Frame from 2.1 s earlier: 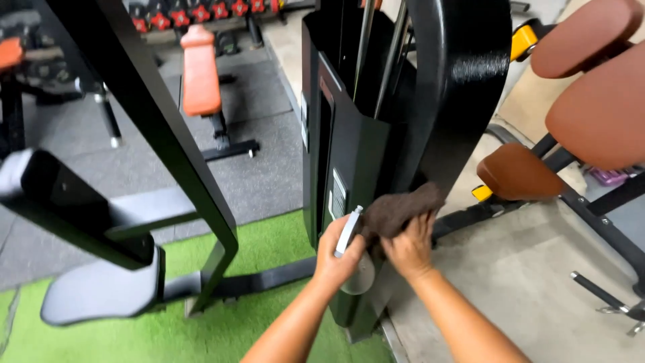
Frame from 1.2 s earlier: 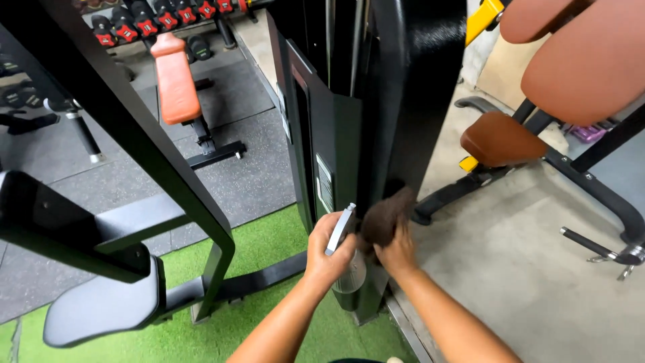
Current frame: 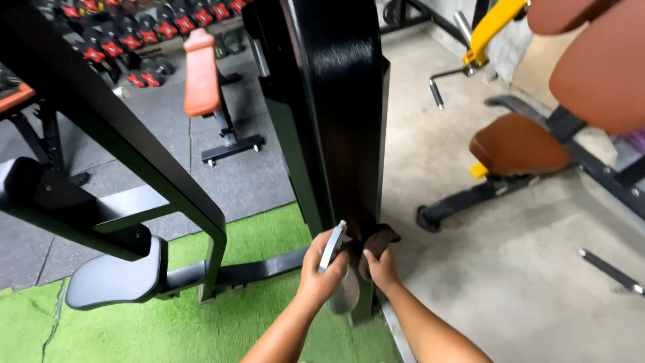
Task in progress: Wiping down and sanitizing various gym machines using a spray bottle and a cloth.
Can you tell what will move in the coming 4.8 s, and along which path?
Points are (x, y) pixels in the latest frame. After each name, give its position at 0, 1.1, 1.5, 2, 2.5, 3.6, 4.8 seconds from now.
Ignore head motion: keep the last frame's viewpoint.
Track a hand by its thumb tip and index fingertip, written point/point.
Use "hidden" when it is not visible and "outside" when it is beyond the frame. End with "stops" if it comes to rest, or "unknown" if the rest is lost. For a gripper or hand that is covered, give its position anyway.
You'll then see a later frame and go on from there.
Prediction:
translucent spray bottle with gray nozzle: (340, 268) (314, 259) (318, 271) (308, 285) (316, 267) (299, 250) (280, 266)
brown cleaning cloth: (378, 243) (349, 200) (351, 211) (345, 259) (356, 210) (340, 125) (331, 175)
left hand: (342, 252)/(340, 229) (319, 240)/(315, 221) (326, 254)/(326, 234) (321, 261)/(325, 248) (329, 253)/(332, 238) (303, 233)/(303, 214) (286, 251)/(285, 233)
right hand: (364, 247)/(372, 238) (368, 223)/(354, 203) (357, 242)/(354, 216) (359, 248)/(374, 229) (355, 234)/(344, 210) (318, 154)/(321, 128) (305, 176)/(315, 167)

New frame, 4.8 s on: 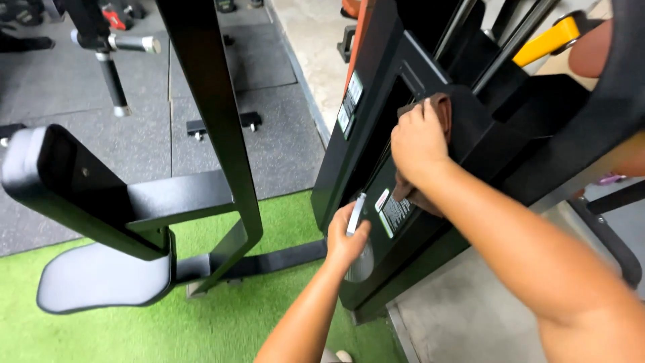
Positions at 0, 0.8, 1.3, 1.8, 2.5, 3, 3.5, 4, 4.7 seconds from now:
translucent spray bottle with gray nozzle: (358, 240) (351, 254) (361, 167) (361, 148) (356, 147) (348, 155) (343, 206) (341, 204) (192, 233)
brown cleaning cloth: (428, 141) (383, 232) (435, 53) (400, 59) (412, 22) (402, 26) (359, 169) (403, 83) (215, 32)
left hand: (365, 224)/(359, 204) (356, 240)/(351, 222) (369, 155)/(365, 135) (368, 136)/(367, 119) (360, 129)/(355, 116) (353, 137)/(346, 122) (345, 188)/(336, 173) (348, 186)/(342, 167) (203, 171)/(182, 155)
right hand: (397, 142)/(404, 132) (379, 256)/(378, 245) (411, 99)/(408, 58) (386, 85)/(387, 63) (383, 34)/(387, 9) (379, 41)/(378, 17) (356, 180)/(354, 173) (373, 107)/(375, 107) outside

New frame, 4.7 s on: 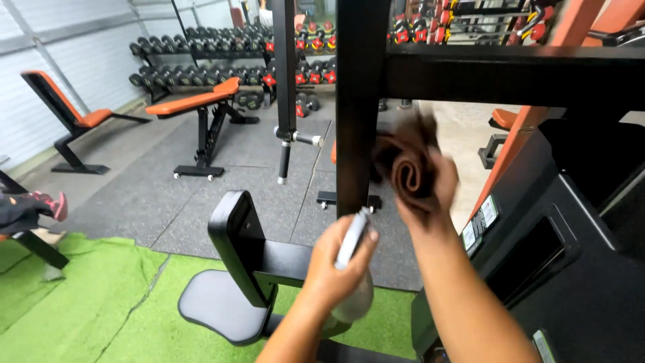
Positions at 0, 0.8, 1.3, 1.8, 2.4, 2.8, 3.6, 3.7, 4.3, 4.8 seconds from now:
translucent spray bottle with gray nozzle: (353, 268) (356, 297) outside outside outside (341, 339) (388, 264) (401, 250) (475, 222) (459, 220)
brown cleaning cloth: (408, 166) (386, 206) (366, 323) (374, 263) (395, 197) (387, 254) (477, 107) (489, 110) (625, 102) (533, 131)
left hand: (375, 236)/(367, 224) (368, 276)/(369, 251) outside/(347, 338) (346, 358)/(346, 330) (334, 341)/(333, 311) (350, 320)/(350, 292) (408, 243)/(401, 210) (425, 228)/(418, 195) (518, 192)/(499, 171) (503, 182)/(480, 165)
right hand: (432, 154)/(407, 138) (405, 197)/(393, 202) (377, 317)/(369, 313) (379, 262)/(371, 245) (349, 228)/(343, 195) (365, 271)/(361, 261) (424, 142)/(449, 76) (429, 147)/(440, 94) (608, 130)/(605, 82) (533, 149)/(534, 93)

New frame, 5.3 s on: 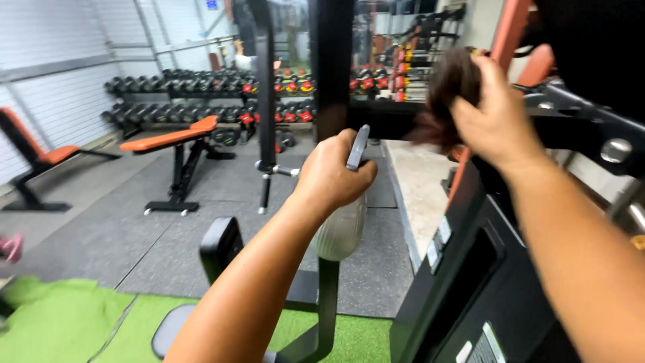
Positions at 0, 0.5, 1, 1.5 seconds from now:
translucent spray bottle with gray nozzle: (345, 200) (257, 220) (144, 282) outside
brown cleaning cloth: (448, 96) (322, 58) (181, 134) (214, 305)
left hand: (372, 164)/(355, 154) (272, 179)/(263, 163) (157, 246)/(156, 231) (165, 347)/(167, 325)
right hand: (453, 101)/(462, 65) (336, 46)/(340, 25) (181, 174)/(179, 159) (207, 329)/(209, 328)

